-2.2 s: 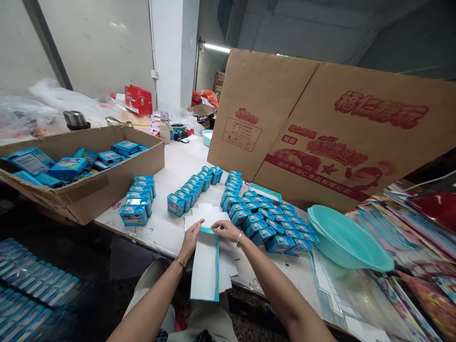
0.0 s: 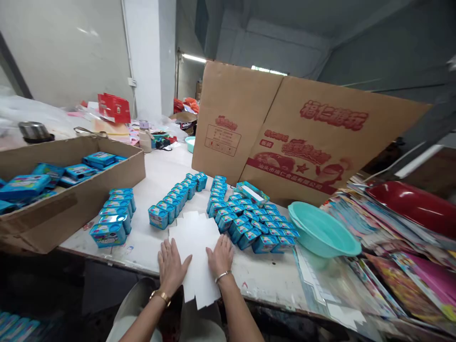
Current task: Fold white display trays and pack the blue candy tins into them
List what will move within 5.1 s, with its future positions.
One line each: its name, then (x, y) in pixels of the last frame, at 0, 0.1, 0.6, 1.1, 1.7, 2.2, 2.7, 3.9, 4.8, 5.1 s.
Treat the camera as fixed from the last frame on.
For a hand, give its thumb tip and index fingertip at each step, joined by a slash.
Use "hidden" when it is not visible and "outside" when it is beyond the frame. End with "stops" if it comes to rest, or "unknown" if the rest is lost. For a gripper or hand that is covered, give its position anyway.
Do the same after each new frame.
white and teal cardboard display tray: (197, 256) (197, 256) (190, 286) (191, 283) (188, 290) (184, 294) (181, 267) (185, 273) (200, 274) (200, 278)
left hand: (187, 255)/(172, 241) (187, 254)/(172, 240) (172, 243)/(178, 230) (179, 234)/(185, 234) (189, 228)/(191, 225) (189, 247)/(190, 238) (195, 249)/(197, 246) (167, 240)/(158, 227) (189, 233)/(193, 232) (192, 233)/(195, 230)
right hand: (210, 249)/(219, 238) (209, 248)/(217, 236) (224, 252)/(218, 231) (217, 232)/(213, 234) (195, 231)/(195, 234) (199, 242)/(197, 237) (201, 247)/(201, 241) (188, 251)/(180, 235) (209, 232)/(207, 233) (202, 238)/(201, 240)

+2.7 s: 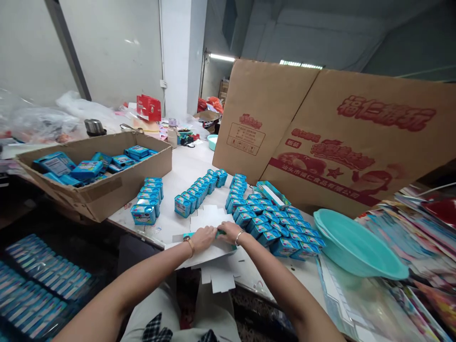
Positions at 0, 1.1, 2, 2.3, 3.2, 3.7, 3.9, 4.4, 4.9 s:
white and teal cardboard display tray: (202, 250) (205, 256) (217, 260) (217, 264) (205, 249) (204, 251) (211, 243) (275, 192) (275, 192)
white and teal cardboard display tray: (217, 271) (217, 271) (217, 271) (217, 271) (217, 271) (217, 271) (217, 271) (218, 243) (222, 241)
left hand: (213, 237)/(215, 235) (191, 225)/(184, 212) (209, 222)/(212, 222) (212, 223)/(214, 220) (202, 241)/(206, 232) (193, 241)/(197, 244) (194, 230)/(194, 218) (206, 248)/(193, 232) (199, 232)/(186, 220)
right hand: (219, 237)/(219, 232) (207, 238)/(201, 223) (228, 224)/(225, 225) (220, 228)/(219, 231) (219, 235)/(219, 229) (215, 238)/(213, 239) (234, 224)/(234, 223) (232, 241)/(239, 234) (236, 236)/(237, 236)

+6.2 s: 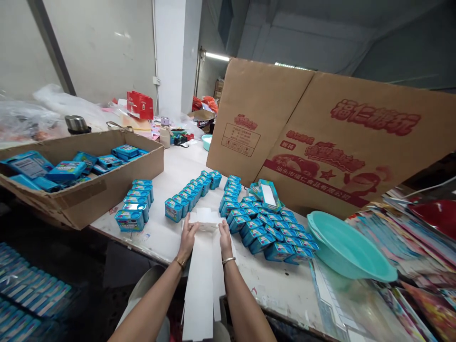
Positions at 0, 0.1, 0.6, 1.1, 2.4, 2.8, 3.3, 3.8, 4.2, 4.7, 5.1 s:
white and teal cardboard display tray: (204, 276) (204, 278) (198, 282) (188, 261) (198, 259) (207, 266) (206, 271) (191, 254) (196, 256) (196, 251) (244, 185)
left hand: (201, 222)/(200, 216) (202, 223)/(204, 219) (201, 221)/(204, 218) (187, 245)/(193, 241) (182, 227)/(173, 213) (198, 229)/(201, 230) (201, 225)/(206, 227) (189, 244)/(196, 237) (189, 251)/(190, 242) (183, 236)/(187, 227) (191, 242)/(178, 231)
right hand: (219, 222)/(217, 219) (218, 221)/(212, 220) (204, 234)/(203, 232) (216, 240)/(217, 235) (201, 238)/(194, 222) (209, 228)/(207, 232) (206, 236)/(206, 235) (215, 239)/(216, 236) (206, 240)/(208, 236) (218, 228)/(217, 226) (238, 238)/(242, 229)

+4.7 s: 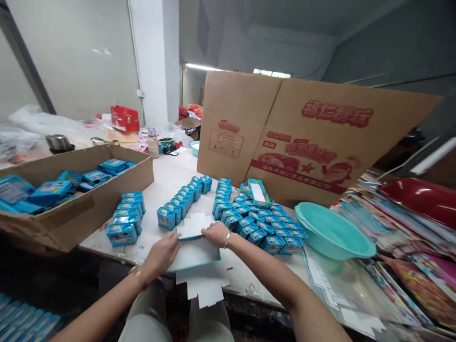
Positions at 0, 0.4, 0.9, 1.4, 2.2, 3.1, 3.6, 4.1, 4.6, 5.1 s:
white and teal cardboard display tray: (192, 253) (233, 184) stops
white and teal cardboard display tray: (204, 279) (204, 279) (206, 247) (185, 267) (185, 269) (187, 279) (190, 274) (188, 272) (188, 279) (187, 281)
left hand: (178, 239)/(180, 230) (187, 245)/(173, 236) (184, 241)/(171, 232) (178, 232)/(191, 232) (192, 226)/(189, 220) (192, 226)/(195, 223) stops
right hand: (211, 227)/(210, 226) (231, 234)/(234, 226) (221, 241)/(220, 241) (223, 240)/(219, 225) (210, 227)/(210, 221) (196, 237)/(197, 232) (200, 235)/(199, 235) (203, 232)/(200, 231) (201, 235)/(198, 230) unknown

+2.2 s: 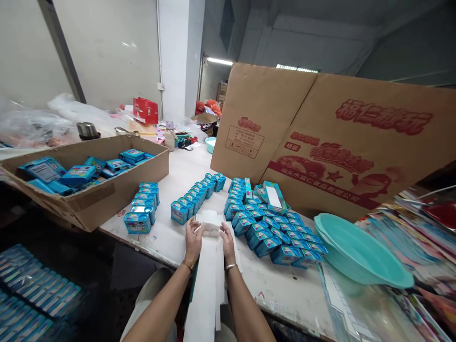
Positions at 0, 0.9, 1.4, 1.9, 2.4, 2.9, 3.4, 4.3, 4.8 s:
white and teal cardboard display tray: (205, 280) (205, 289) (208, 284) (206, 282) (206, 291) (206, 293) (198, 299) (203, 264) (198, 262)
left hand: (203, 225)/(200, 219) (203, 225)/(206, 222) (203, 226)/(206, 223) (204, 226)/(207, 224) (205, 227)/(207, 224) (205, 227)/(207, 224) (207, 227)/(207, 222) (198, 246)/(202, 241) (192, 247)/(196, 249)
right hand: (222, 229)/(221, 223) (205, 237)/(207, 232) (210, 236)/(208, 235) (213, 233)/(210, 231) (211, 236)/(209, 230) unknown

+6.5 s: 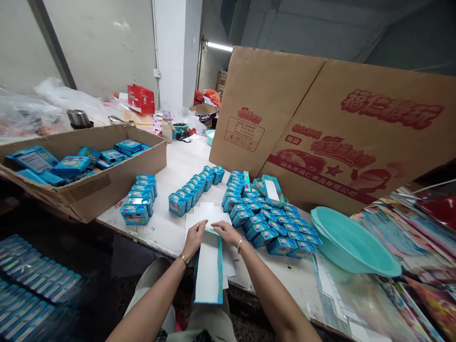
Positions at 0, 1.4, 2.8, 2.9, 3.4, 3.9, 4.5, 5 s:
white and teal cardboard display tray: (209, 265) (199, 254) (255, 180) (256, 185) stops
white and teal cardboard display tray: (227, 255) (227, 255) (227, 255) (227, 255) (219, 246) (221, 271) (226, 282) (207, 269)
left hand: (205, 222)/(208, 221) (204, 235)/(205, 226) (188, 226)/(178, 214) (195, 236)/(182, 225) (200, 239)/(183, 226) (192, 218)/(187, 208) (201, 218)/(206, 213) (205, 214)/(208, 212)
right hand: (213, 227)/(211, 226) (220, 235)/(219, 231) (269, 197)/(274, 188) (250, 216)/(251, 207) (226, 233)/(229, 226) (238, 245)/(233, 227) (233, 218)/(224, 224) (215, 215)/(214, 220)

